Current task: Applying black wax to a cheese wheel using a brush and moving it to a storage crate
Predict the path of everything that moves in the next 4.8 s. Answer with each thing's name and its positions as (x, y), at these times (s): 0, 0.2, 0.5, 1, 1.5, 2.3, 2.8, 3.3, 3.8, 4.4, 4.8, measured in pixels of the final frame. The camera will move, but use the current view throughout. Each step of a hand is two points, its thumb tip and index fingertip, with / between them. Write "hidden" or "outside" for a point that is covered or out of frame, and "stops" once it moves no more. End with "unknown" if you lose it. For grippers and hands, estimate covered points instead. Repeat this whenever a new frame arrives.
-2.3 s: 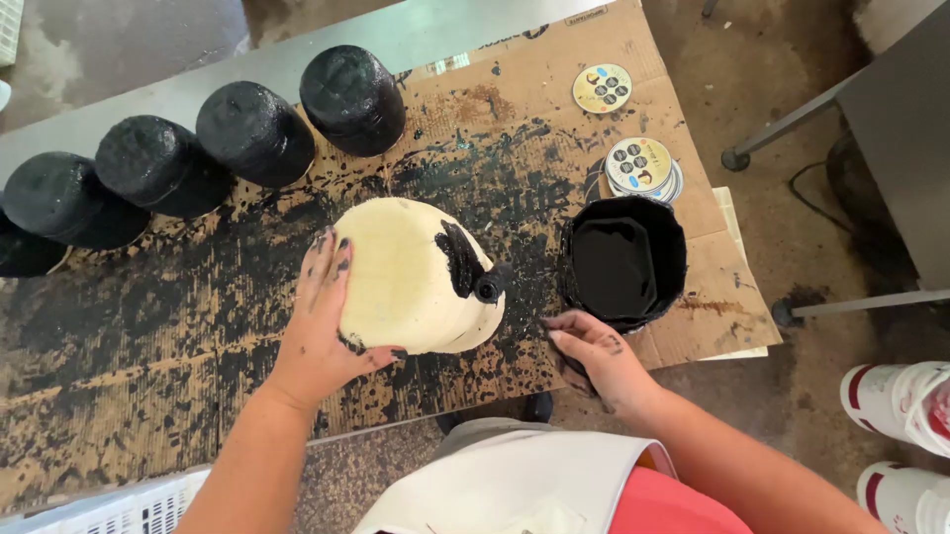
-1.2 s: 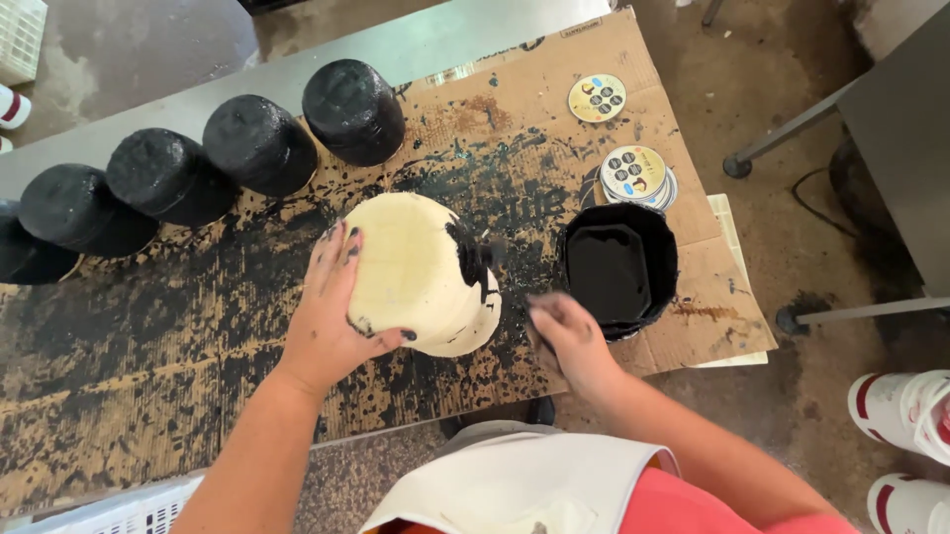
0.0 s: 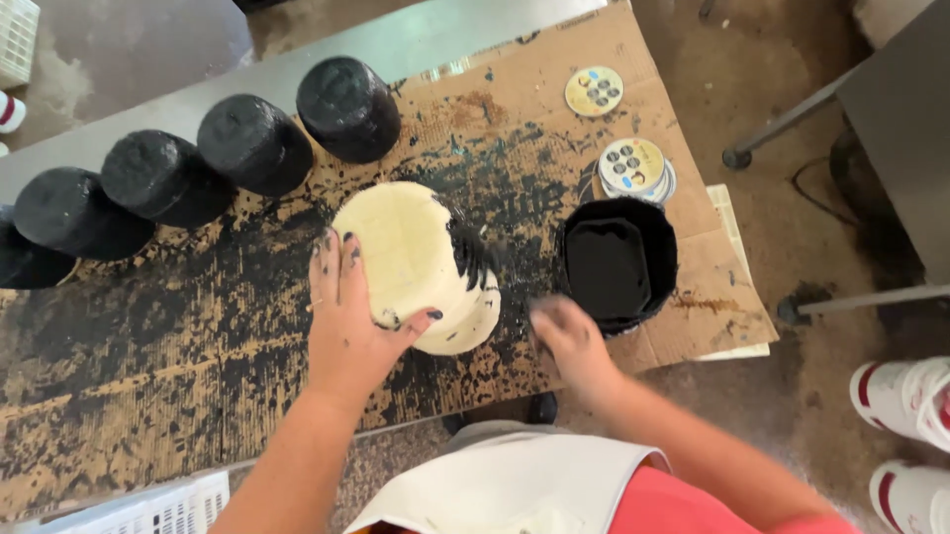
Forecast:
pale cheese wheel partly coated in black wax: (404, 263) (403, 262) (402, 260) (404, 261) (405, 258) (396, 259) (383, 260) (388, 264) (384, 263) (394, 265) (380, 265)
small black paint roller: (491, 264) (489, 248) (489, 244) (475, 243) (508, 258) (472, 317) (445, 302) (474, 256) (478, 313) (501, 287) (496, 286)
left hand: (435, 317)/(353, 245) (434, 316)/(351, 244) (433, 318)/(351, 242) (431, 314)/(351, 241) (429, 313)/(353, 239) (375, 332)/(351, 242) (381, 333)/(350, 244) (375, 334)/(346, 248) (366, 333)/(345, 250) (354, 328)/(384, 238) (392, 336)/(368, 244)
right hand: (533, 323)/(530, 315) (525, 309)/(520, 302) (527, 306)/(519, 298) (522, 293)/(517, 287) (540, 311)/(546, 289) (510, 367)/(514, 389) (470, 360)/(479, 369) (503, 321)/(497, 334) (489, 390)/(476, 402) (503, 356)/(483, 371) (499, 366)/(483, 364)

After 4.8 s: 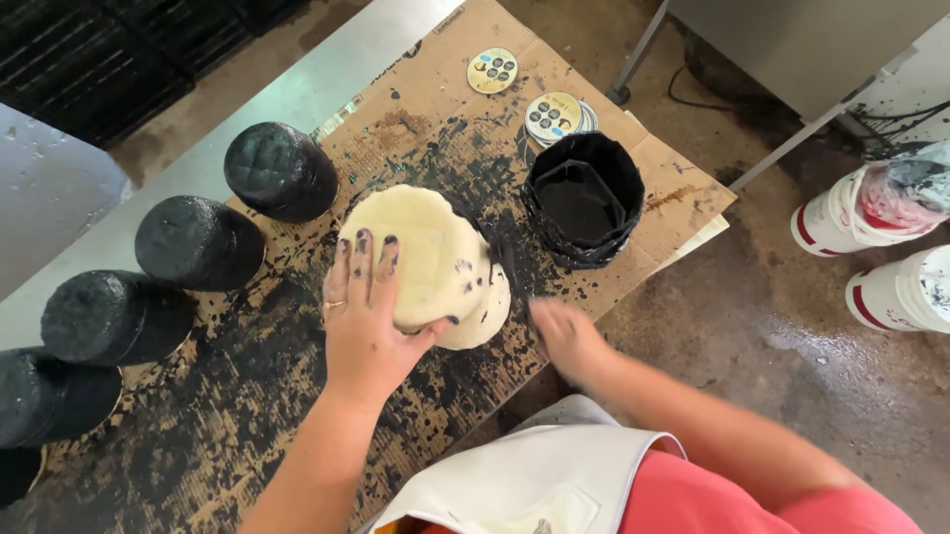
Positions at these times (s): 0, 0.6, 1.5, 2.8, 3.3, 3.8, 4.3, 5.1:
small black paint roller: (503, 255) (471, 221) (466, 215) (582, 190) (577, 193) (572, 202) (564, 183) (470, 199)
left hand: (449, 321)/(393, 244) (453, 316)/(391, 244) (453, 311)/(391, 240) (465, 293)/(413, 226) (462, 297)/(413, 232) (442, 320)/(411, 242) (460, 310)/(424, 241) (461, 305)/(419, 238)
right hand: (540, 321)/(523, 330) (515, 272)/(534, 305) (509, 260)/(494, 272) (630, 203)/(636, 202) (625, 194)/(629, 209) (616, 213)/(618, 216) (617, 204)/(603, 204) (530, 237)/(513, 232)

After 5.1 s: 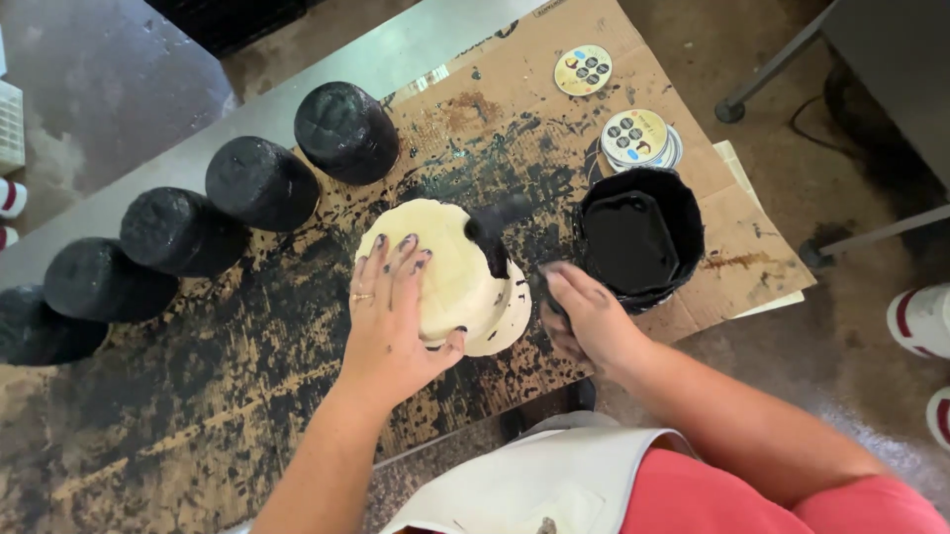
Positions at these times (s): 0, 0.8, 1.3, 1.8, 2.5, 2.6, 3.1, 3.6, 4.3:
small black paint roller: (500, 221) (519, 257) (510, 243) (563, 263) (511, 243) (515, 263) (492, 316) (484, 292) (515, 235)
left hand: (456, 332)/(428, 259) (455, 334)/(428, 261) (456, 334)/(432, 263) (439, 341)/(422, 260) (462, 325)/(431, 248) (471, 321)/(430, 246) (461, 340)/(420, 240) stops
right hand: (550, 277)/(537, 264) (563, 308)/(543, 302) (546, 288)/(532, 275) (598, 322)/(599, 306) (542, 294)/(539, 286) (550, 324)/(549, 316) (540, 385)/(534, 373) (530, 358)/(540, 332) (534, 296)/(534, 288)

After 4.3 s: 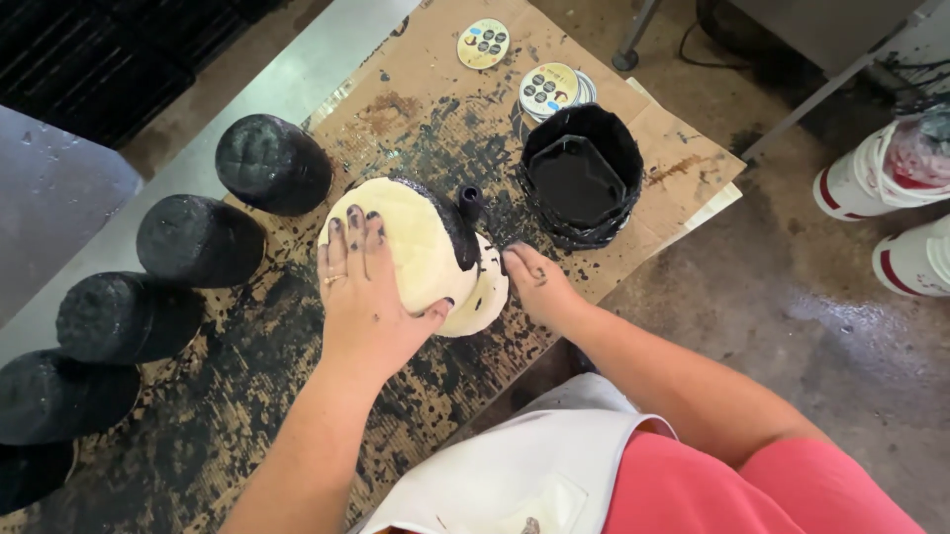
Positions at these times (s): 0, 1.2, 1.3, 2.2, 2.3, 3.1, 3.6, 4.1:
small black paint roller: (471, 205) (472, 264) (459, 228) (463, 200) (450, 185) (527, 211) (581, 186) (572, 184)
left hand: (444, 306)/(376, 221) (443, 285)/(379, 225) (446, 281)/(376, 223) (444, 287)/(384, 219) (446, 283)/(384, 217) (456, 271)/(377, 220) (454, 270)/(374, 225) (430, 283)/(375, 231)
right hand: (507, 255)/(504, 250) (532, 309)/(532, 288) (516, 281)/(523, 245) (514, 236)/(511, 232) (499, 225)/(494, 223) (569, 253)/(570, 250) (612, 171)/(630, 171) (617, 188)/(619, 180)

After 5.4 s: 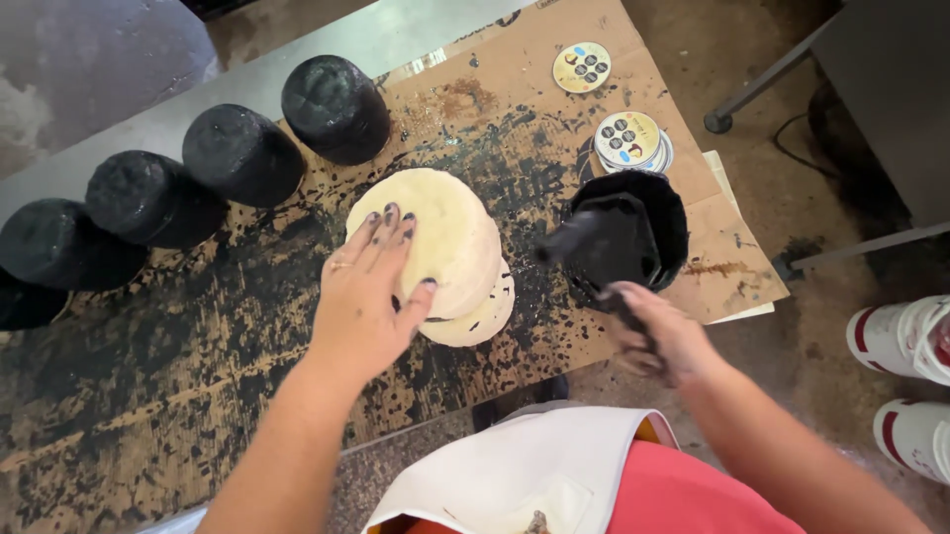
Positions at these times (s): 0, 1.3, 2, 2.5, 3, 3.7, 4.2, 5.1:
small black paint roller: (572, 242) (512, 250) (525, 270) (503, 295) (492, 305) (521, 254) (421, 322) (494, 256)
left hand: (432, 283)/(413, 227) (398, 295)/(410, 238) (404, 293)/(416, 235) (404, 296)/(410, 229) (384, 291)/(404, 233) (378, 293)/(404, 240) (353, 268)/(395, 246) (352, 248)/(403, 235)
right hand: (626, 297)/(607, 284) (538, 299)/(523, 335) (561, 328)/(551, 319) (533, 350)/(529, 342) (524, 364)/(528, 354) (563, 310)/(567, 293) (492, 345)/(493, 332) (568, 276)/(567, 267)

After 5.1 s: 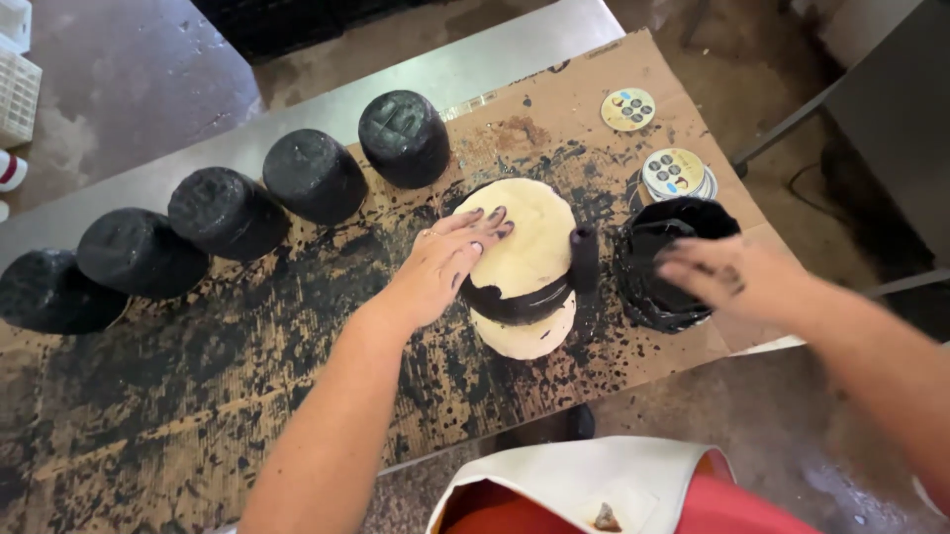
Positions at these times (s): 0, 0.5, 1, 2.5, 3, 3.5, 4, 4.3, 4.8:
small black paint roller: (585, 260) (540, 273) (519, 308) (571, 188) (494, 179) (454, 192) (491, 243) (463, 252) (457, 234)
left hand: (472, 241)/(509, 234) (461, 219)/(478, 203) (459, 226)/(473, 210) (417, 353)/(416, 318) (411, 387)/(408, 351) unknown
right hand: (663, 276)/(654, 271) (615, 291)/(608, 285) (605, 318)/(598, 298) (644, 179)/(643, 185) (553, 141)/(568, 151) (524, 174)/(526, 160) (569, 248)/(574, 242) (543, 256)/(546, 241) (541, 252)/(545, 239)

